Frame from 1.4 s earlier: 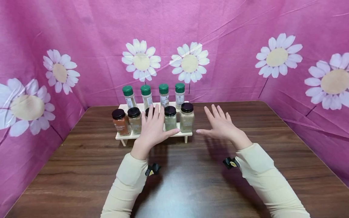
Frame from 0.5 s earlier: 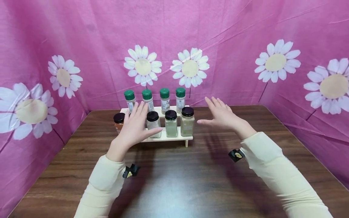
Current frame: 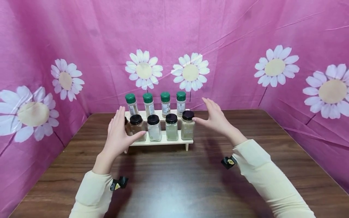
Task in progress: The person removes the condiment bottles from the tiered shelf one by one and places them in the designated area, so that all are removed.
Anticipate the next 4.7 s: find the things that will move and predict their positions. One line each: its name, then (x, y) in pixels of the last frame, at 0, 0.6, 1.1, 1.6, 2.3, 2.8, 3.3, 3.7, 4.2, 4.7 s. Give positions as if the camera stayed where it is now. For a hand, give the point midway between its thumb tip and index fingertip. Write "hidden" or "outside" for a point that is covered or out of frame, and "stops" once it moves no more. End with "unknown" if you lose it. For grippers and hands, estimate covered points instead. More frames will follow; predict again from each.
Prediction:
black-lidded jar of beige spice: (188, 126) (188, 126) (188, 126) (187, 125) (188, 125) (188, 125) (191, 127) (199, 126) (203, 120) (201, 117)
left hand: (136, 119) (122, 126) (124, 131) (128, 136) (130, 139) stops
right hand: (202, 108) (197, 115) (191, 120) (190, 121) (190, 122) (191, 122) (195, 124) (203, 123) (207, 117) (204, 114)

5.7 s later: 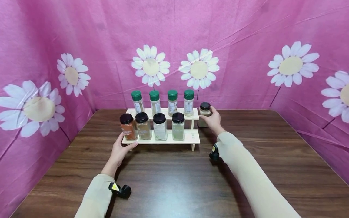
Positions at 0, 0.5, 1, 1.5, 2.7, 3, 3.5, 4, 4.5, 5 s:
right hand: (207, 112) (205, 111) (206, 110) (210, 109) (205, 120) (195, 122) (185, 124) (183, 124) (183, 123) (186, 125)

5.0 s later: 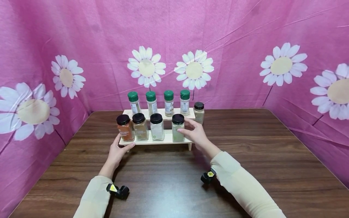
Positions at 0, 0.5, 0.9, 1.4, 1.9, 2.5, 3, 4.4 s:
black-lidded jar of green spice: (178, 128) (185, 129) (190, 129) (202, 130) (215, 126) (220, 121) (220, 117) (219, 116)
right hand: (183, 124) (191, 126) (196, 126) (208, 127) (221, 123) (227, 117) (227, 113) (227, 112)

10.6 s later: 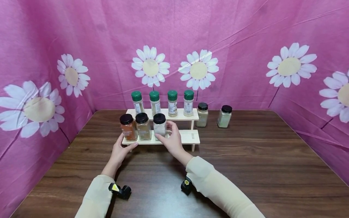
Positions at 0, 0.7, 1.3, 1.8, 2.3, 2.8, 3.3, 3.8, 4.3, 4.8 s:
black-lidded jar of white spice: (160, 127) (160, 127) (160, 127) (166, 129) (180, 126) (202, 124) (218, 127) (231, 129) (237, 128) (243, 127)
right hand: (164, 129) (161, 127) (161, 127) (166, 128) (181, 126) (205, 123) (222, 127) (234, 129) (241, 128) (246, 126)

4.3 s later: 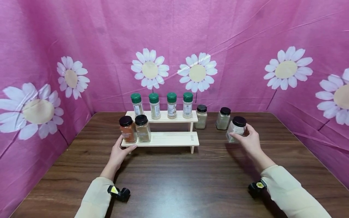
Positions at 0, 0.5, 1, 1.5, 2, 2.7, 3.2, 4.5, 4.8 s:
black-lidded jar of white spice: (236, 130) (242, 128) (244, 125) (245, 121) stops
right hand: (239, 130) (245, 128) (247, 124) (250, 121) (253, 120) (252, 120) (252, 120) (259, 120) (257, 123)

